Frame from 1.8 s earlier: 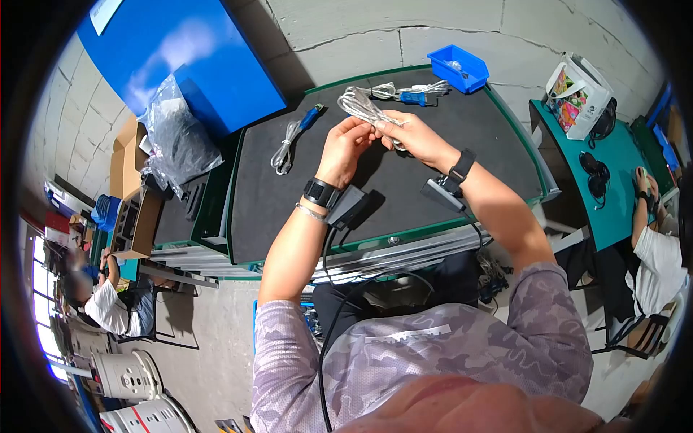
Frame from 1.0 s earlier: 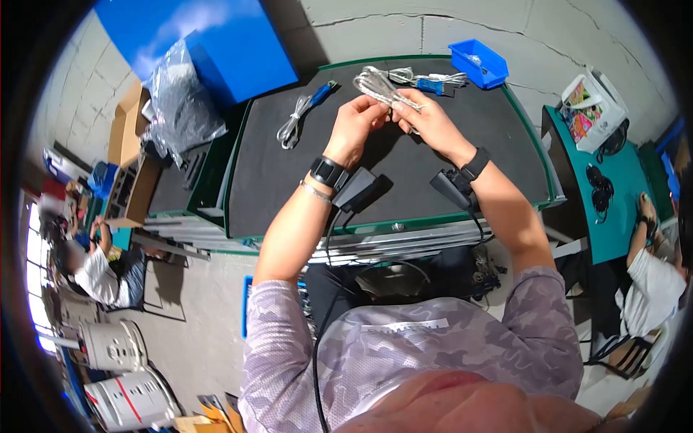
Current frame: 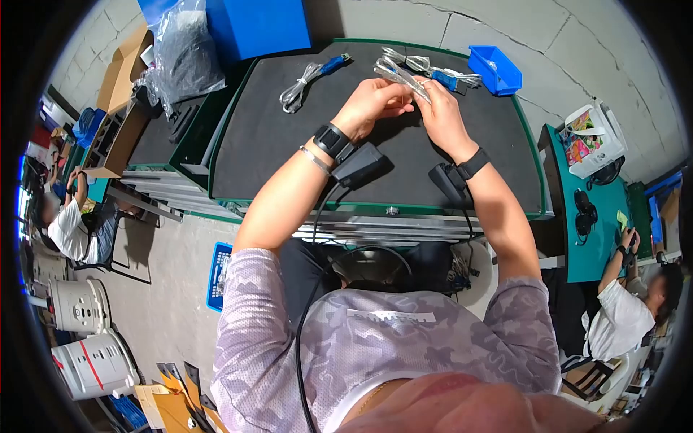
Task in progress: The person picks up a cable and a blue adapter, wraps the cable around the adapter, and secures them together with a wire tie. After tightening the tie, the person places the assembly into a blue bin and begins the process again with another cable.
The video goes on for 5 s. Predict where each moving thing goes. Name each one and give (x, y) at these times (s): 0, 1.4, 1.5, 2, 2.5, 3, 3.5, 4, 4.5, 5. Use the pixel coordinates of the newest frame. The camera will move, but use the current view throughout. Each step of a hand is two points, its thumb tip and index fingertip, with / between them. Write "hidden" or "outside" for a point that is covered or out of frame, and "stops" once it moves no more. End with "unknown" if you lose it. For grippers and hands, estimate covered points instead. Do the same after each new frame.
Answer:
coiled silver cable with blue adapter: (406, 80) (408, 90) (410, 94) (406, 85) (422, 80) (416, 85) (417, 79) (417, 81) (418, 84) (428, 79)
left hand: (408, 87)/(409, 94) (411, 96)/(409, 99) (410, 97)/(409, 101) (410, 97)/(407, 101) (407, 93)/(422, 78) (411, 98)/(421, 91) (411, 92)/(412, 88) (415, 87)/(413, 93) (412, 85)/(406, 91) (414, 86)/(405, 70)
right hand: (418, 91)/(414, 79) (413, 98)/(400, 99) (415, 98)/(401, 103) (415, 99)/(416, 94) (422, 94)/(416, 100) (420, 103)/(412, 107) (417, 94)/(418, 97) (426, 83)/(423, 97) (426, 82)/(420, 93) (435, 79)/(427, 89)

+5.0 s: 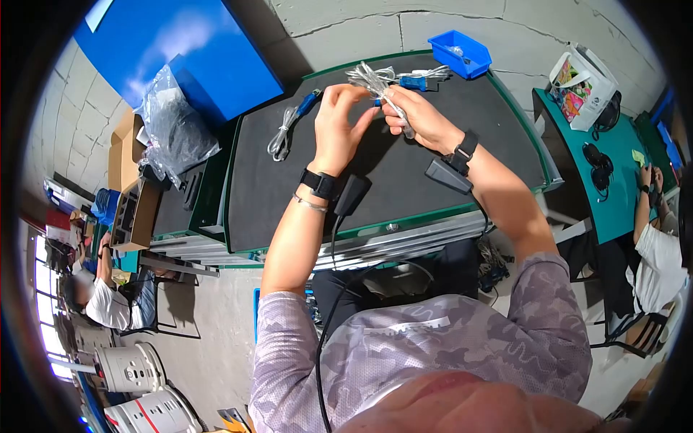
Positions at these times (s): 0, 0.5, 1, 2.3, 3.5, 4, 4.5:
left hand: (371, 105)/(358, 94) (370, 108)/(370, 103) (366, 105)/(360, 105) (367, 108)/(360, 106) (362, 111)/(363, 100) (363, 105)/(367, 113) (361, 110)/(361, 94)
right hand: (388, 91)/(385, 103) (385, 96)/(382, 107) (380, 99)/(377, 110) (376, 105)/(371, 106) (381, 100)/(367, 100) (376, 109)/(366, 95) (380, 101)/(365, 100)

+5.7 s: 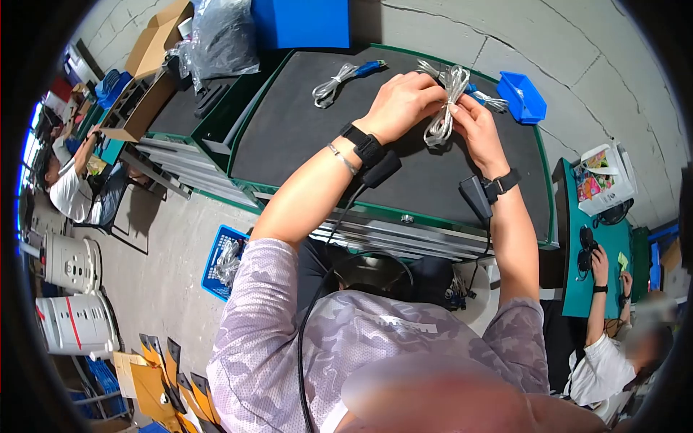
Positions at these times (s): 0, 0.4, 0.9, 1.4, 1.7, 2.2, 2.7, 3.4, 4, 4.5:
coiled silver cable with blue adapter: (448, 103) (446, 103) (453, 101) (446, 105) (446, 100) (445, 106) (443, 102) (450, 90) (436, 105) (435, 108)
left hand: (438, 106)/(445, 95) (443, 108)/(439, 101) (438, 98)/(444, 83) (436, 105)/(442, 95) (439, 105)/(434, 106) (442, 107)/(440, 105) (444, 112)/(437, 107) (433, 91)/(433, 81) (410, 55)/(420, 63) (414, 54)/(420, 62)
right hand: (452, 106)/(444, 94) (447, 108)/(440, 93) (458, 102)/(449, 91) (450, 108)/(438, 97) (446, 110)/(443, 92) (442, 116)/(439, 93) (442, 115)/(434, 95) (447, 102)/(441, 96) (438, 110)/(427, 114) (441, 112)/(428, 121)

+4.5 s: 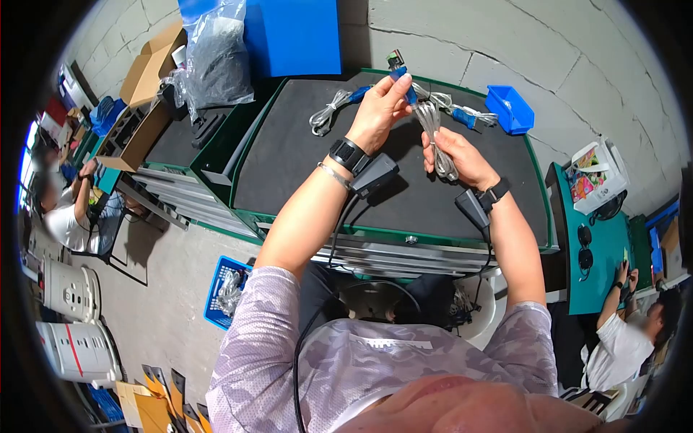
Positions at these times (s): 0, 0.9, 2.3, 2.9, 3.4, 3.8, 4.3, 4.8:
coiled silver cable with blue adapter: (431, 130) (433, 144) (427, 135) (430, 138) (439, 136) (435, 135) (422, 132) (424, 131)
left hand: (408, 78)/(414, 86) (434, 98)/(430, 103) (387, 67)/(409, 82) (385, 72)/(406, 78) (408, 84)/(426, 101) (419, 97)/(433, 99) (421, 100)/(419, 91) (402, 78)/(416, 82)
right hand: (437, 133)/(425, 143) (436, 132)/(419, 143) (427, 110)/(414, 129) (424, 113)/(416, 127) (441, 104)/(419, 118) (439, 105)/(420, 121) (417, 118)/(404, 121) (428, 115)/(407, 119)

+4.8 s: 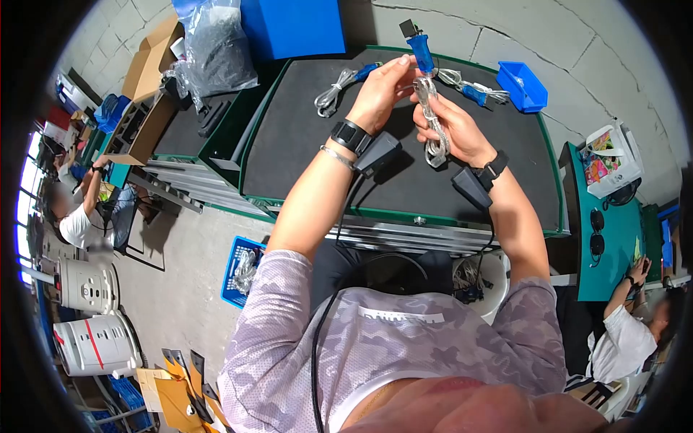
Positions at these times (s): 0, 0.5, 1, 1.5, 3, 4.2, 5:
coiled silver cable with blue adapter: (430, 111) (433, 113) (435, 109) (434, 110) (431, 96) (437, 96) (443, 91)
left hand: (404, 57)/(420, 61) (409, 62)/(417, 61) (413, 65)/(419, 60) (412, 66)/(421, 62) (414, 60)/(425, 60) (432, 84)/(431, 87) (433, 90)/(431, 82)
right hand: (434, 96)/(412, 99) (443, 91)/(414, 100) (444, 90)/(413, 99) (443, 91)/(414, 97) (440, 88)/(420, 81) (430, 98)/(428, 75) (436, 95)/(440, 71)

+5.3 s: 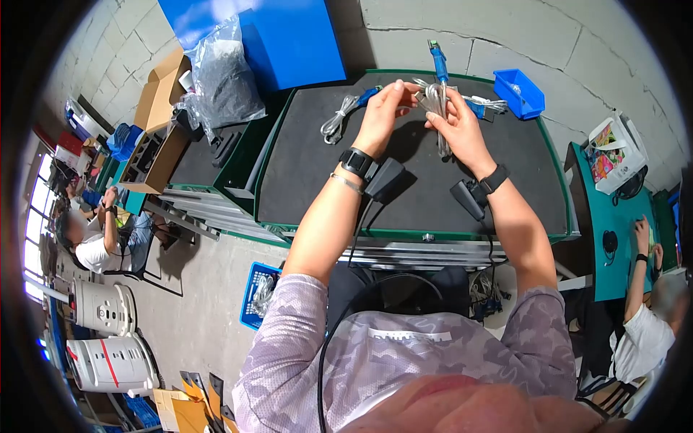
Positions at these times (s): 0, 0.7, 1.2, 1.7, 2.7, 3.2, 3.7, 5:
coiled silver cable with blue adapter: (440, 107) (431, 124) (433, 124) (425, 118) (233, 302) (291, 328) hidden hidden
coiled silver cable with blue adapter: (423, 86) (423, 86) (423, 86) (423, 86) (423, 86) (423, 86) (423, 86) (450, 93)
left hand: (400, 83)/(417, 90) (391, 80)/(410, 96) (394, 82)/(410, 90) (428, 105)/(417, 83) (230, 299)/(227, 295) (289, 328)/(280, 325) (249, 300)/(250, 295) (441, 111)/(428, 94)
right hand: (430, 116)/(434, 91) (436, 111)/(416, 95) (440, 110)/(413, 99) (429, 113)/(413, 107) (425, 122)/(419, 116) (430, 123)/(423, 119) (427, 135)/(421, 130) (458, 97)/(441, 97)

